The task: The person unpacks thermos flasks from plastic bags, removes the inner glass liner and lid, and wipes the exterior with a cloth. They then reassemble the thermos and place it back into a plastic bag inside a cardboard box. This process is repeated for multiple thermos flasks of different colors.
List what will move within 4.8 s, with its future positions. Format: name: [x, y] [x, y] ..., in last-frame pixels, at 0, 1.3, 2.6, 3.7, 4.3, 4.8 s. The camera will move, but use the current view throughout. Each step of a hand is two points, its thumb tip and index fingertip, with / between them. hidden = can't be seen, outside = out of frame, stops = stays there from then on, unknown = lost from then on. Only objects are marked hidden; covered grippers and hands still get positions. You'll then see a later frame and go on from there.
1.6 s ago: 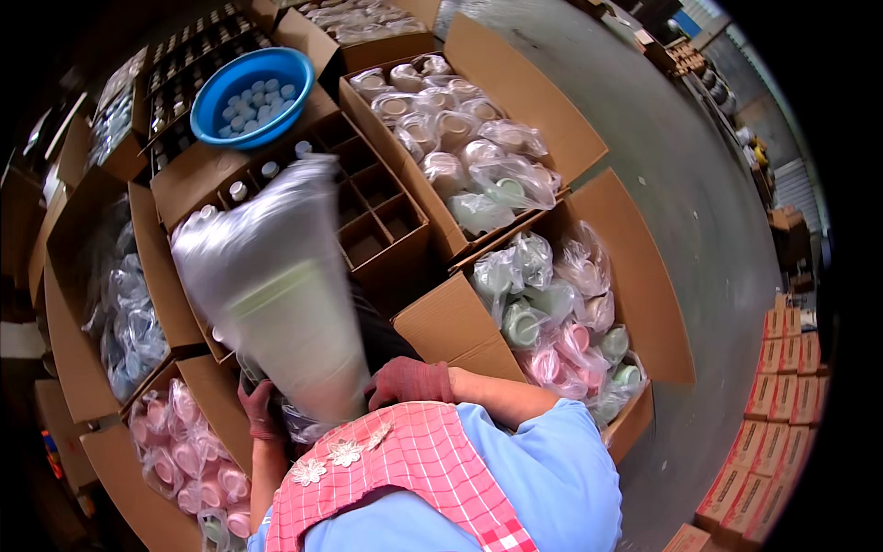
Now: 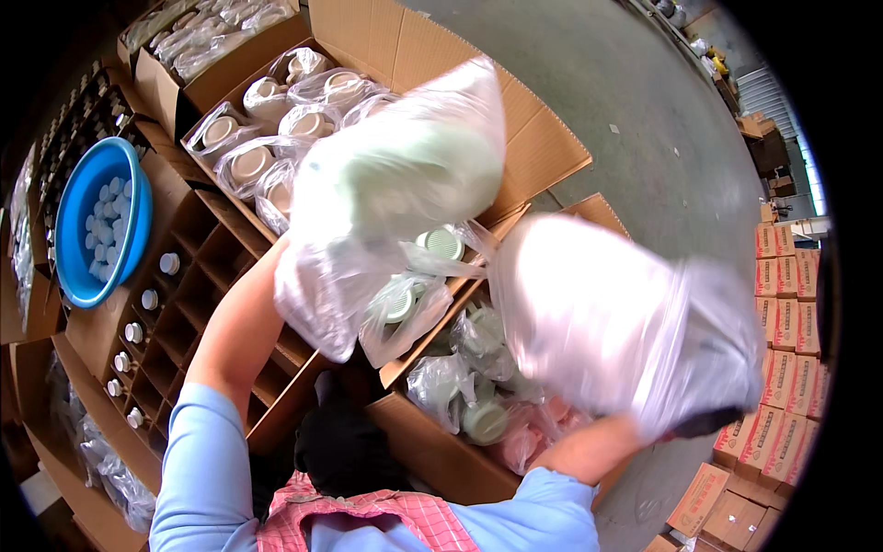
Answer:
green thermos in clear bag: [393, 186] [494, 218] hidden hidden hidden hidden
beige thermos body: [586, 315] [541, 468] [237, 533] outside outside [163, 542]
clear plastic bag: [635, 331] [577, 473] [116, 349] [172, 416] stops
beige cup lid: hidden hidden [308, 532] [272, 543] [284, 551] [284, 551]
beige thermos base cap: hidden hidden [187, 493] [172, 545] [160, 547] [140, 506]
left hand: [367, 207]/[381, 209] [469, 239]/[465, 200] [179, 544]/[177, 518] outside outside outside
right hand: [696, 349]/[721, 334] [681, 481]/[671, 470] [50, 462]/[39, 439] [174, 513]/[175, 498] [120, 548]/[117, 532] [111, 536]/[104, 521]

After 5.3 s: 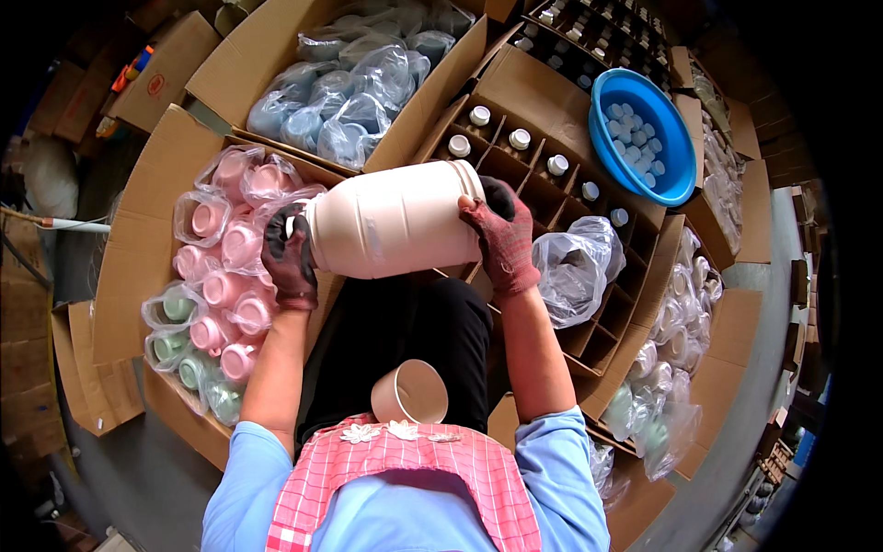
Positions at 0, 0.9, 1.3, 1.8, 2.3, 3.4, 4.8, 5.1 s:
beige thermos body: [393, 221] [297, 218] [280, 226] [355, 270] [370, 362] [436, 493] [396, 306] [357, 274]
beige thermos base cap: [473, 200] [505, 232] stops
silver glass liner with white stopper: hidden [414, 230] [413, 213] [504, 417] [430, 440] [422, 424] hidden [390, 265]
left hand: [291, 226]/[289, 210] [233, 257]/[251, 239] [216, 266]/[231, 248] [296, 250]/[289, 221] [286, 269]/[331, 268] [464, 490]/[394, 394] [273, 317]/[301, 267] [279, 290]/[288, 272]
right hand: [468, 200]/[468, 182] [427, 235]/[422, 220] [431, 209]/[430, 165] [550, 368]/[500, 221] [477, 404]/[504, 372] unknown

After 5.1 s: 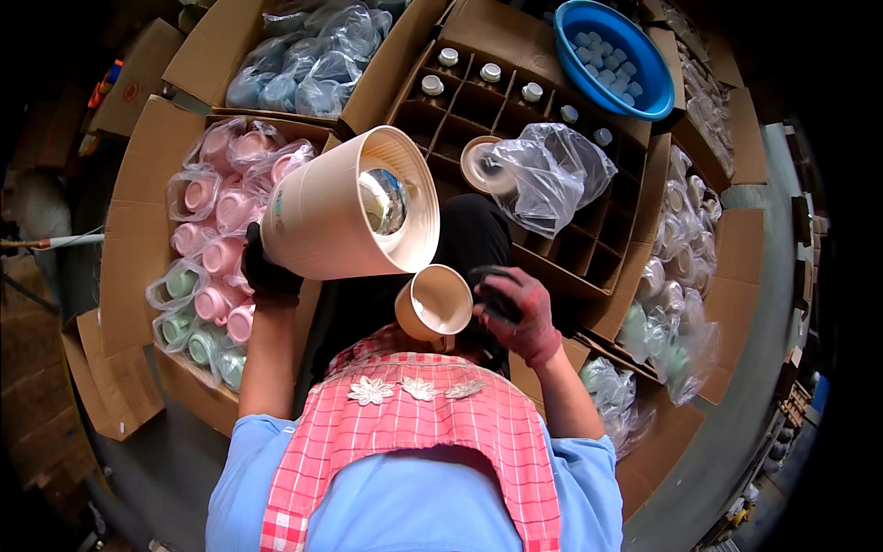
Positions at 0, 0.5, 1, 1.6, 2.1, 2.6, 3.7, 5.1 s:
beige thermos body: [348, 210] [332, 200] [322, 196] [346, 204] [368, 204] [380, 207] [418, 200] [414, 200]
beige thermos base cap: [487, 164] [484, 161] [477, 147] [426, 175] [461, 174] [474, 177] [548, 173] [536, 160]
silver glass liner with white stopper: [381, 201] [358, 187] [355, 179] hidden hidden hidden hidden hidden
left hand: [273, 235]/[281, 218] [252, 228]/[266, 215] [255, 231]/[267, 214] [260, 221]/[292, 195] [272, 214]/[307, 193] [281, 216]/[318, 190] [323, 297]/[257, 185] [358, 307]/[275, 187]
right hand: [484, 301]/[489, 275] [463, 189]/[474, 162] [481, 161]/[490, 149] [427, 272]/[451, 187] [457, 272]/[479, 186] [465, 277]/[491, 189] [518, 214]/[524, 189] [564, 187]/[513, 175]

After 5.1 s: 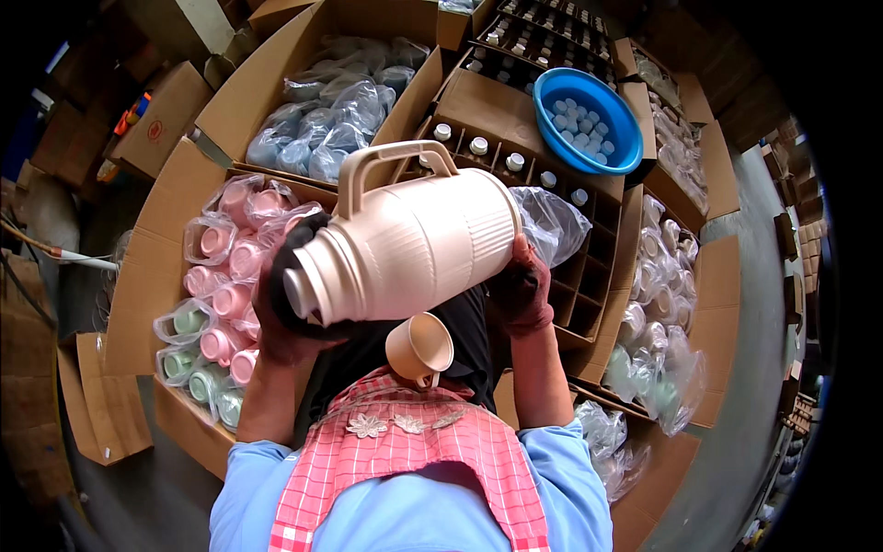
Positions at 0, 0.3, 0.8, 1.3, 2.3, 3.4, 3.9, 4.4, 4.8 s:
beige thermos body: [410, 246] [381, 247] [371, 261] [407, 264] [412, 266] [427, 338] [335, 304] [314, 317] [311, 326]
beige cup lid: [419, 348] [419, 348] [419, 348] [419, 348] [419, 348] [343, 379] [327, 398] [330, 416] [329, 421]
beige thermos base cap: [508, 214] [482, 244] [440, 257] [512, 251] [491, 267] [484, 311] [335, 233] [301, 244] [290, 252]
left hand: [365, 328]/[306, 227] [274, 272]/[286, 234] [284, 266]/[315, 244] [309, 309]/[305, 243] [302, 272]/[339, 246] [397, 312]/[413, 277] [280, 321]/[294, 318] [267, 362]/[281, 338] [259, 362]/[272, 344]
right hand: [530, 232]/[489, 227] [517, 254]/[474, 242] [472, 283]/[464, 262] [482, 251]/[474, 240] [496, 285]/[498, 251] [471, 308]/[466, 296] [451, 353]/[451, 332] [459, 340]/[467, 317] [425, 344]/[434, 334]

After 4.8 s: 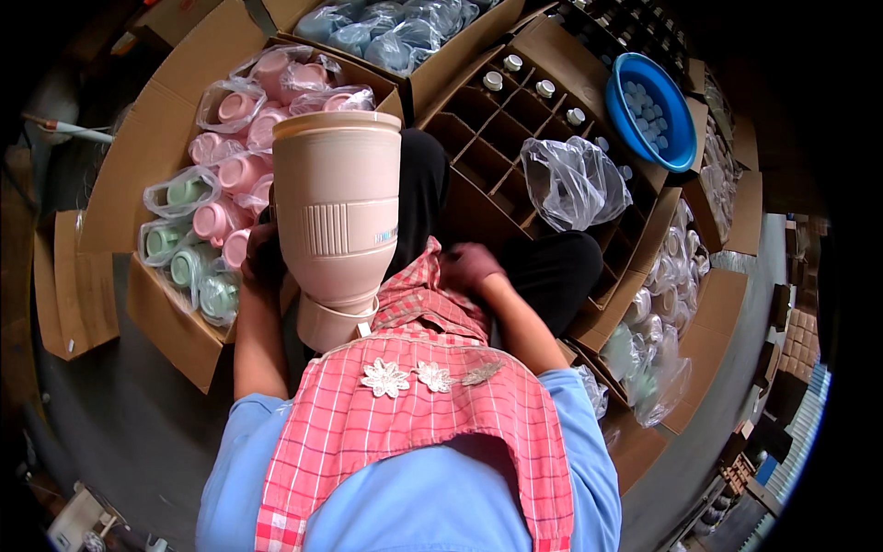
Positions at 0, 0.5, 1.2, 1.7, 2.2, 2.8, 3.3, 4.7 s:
beige thermos body: [338, 210] [383, 193] [387, 173] [349, 139] [388, 204] [441, 121] [489, 107] [521, 217]
clear plastic bag: [574, 182] [574, 182] [574, 182] [574, 182] [574, 182] [574, 182] [574, 182] [566, 164]
beige cup lid: [335, 323] [358, 305] [439, 283] [424, 299] [427, 297] [516, 223] [544, 218] [479, 278]
beige thermos base cap: [337, 123] [393, 106] [349, 96] [303, 65] [359, 125] [383, 42] [440, 23] [522, 192]
left hand: [269, 241]/[286, 222] [327, 218]/[336, 195] [364, 222]/[371, 202] [335, 201]/[331, 178] [352, 247]/[372, 224] [405, 217]/[410, 194] [429, 161]/[450, 166] [455, 157]/[449, 96]
right hand: [448, 260]/[456, 253] [591, 284]/[611, 267] [449, 299]/[482, 244] [464, 321]/[463, 294] [450, 323]/[481, 260] [532, 246]/[509, 222] [538, 252]/[565, 209] [566, 174]/[561, 174]

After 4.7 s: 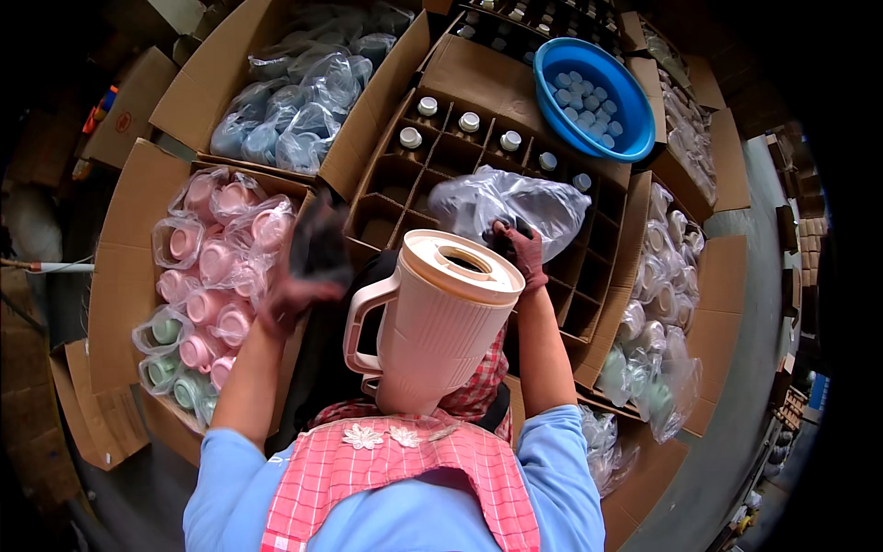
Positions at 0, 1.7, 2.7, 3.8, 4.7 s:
beige thermos body: [439, 324] [592, 389] [630, 458] [630, 458] hidden
clear plastic bag: [508, 210] [615, 421] [632, 457] [632, 457] hidden
green thermos: hidden [599, 510] [562, 469] [586, 341] [443, 325]
clear plastic bag: hidden [601, 509] [567, 469] [565, 316] [699, 256]
left hand: [348, 292]/[337, 209] [381, 412]/[407, 380] [438, 386]/[455, 368] [515, 343]/[539, 298] [396, 280]/[423, 252]
right hand: [506, 227]/[501, 229] [637, 450]/[640, 435] [553, 467]/[578, 476] [463, 485]/[468, 471] [758, 312]/[765, 293]

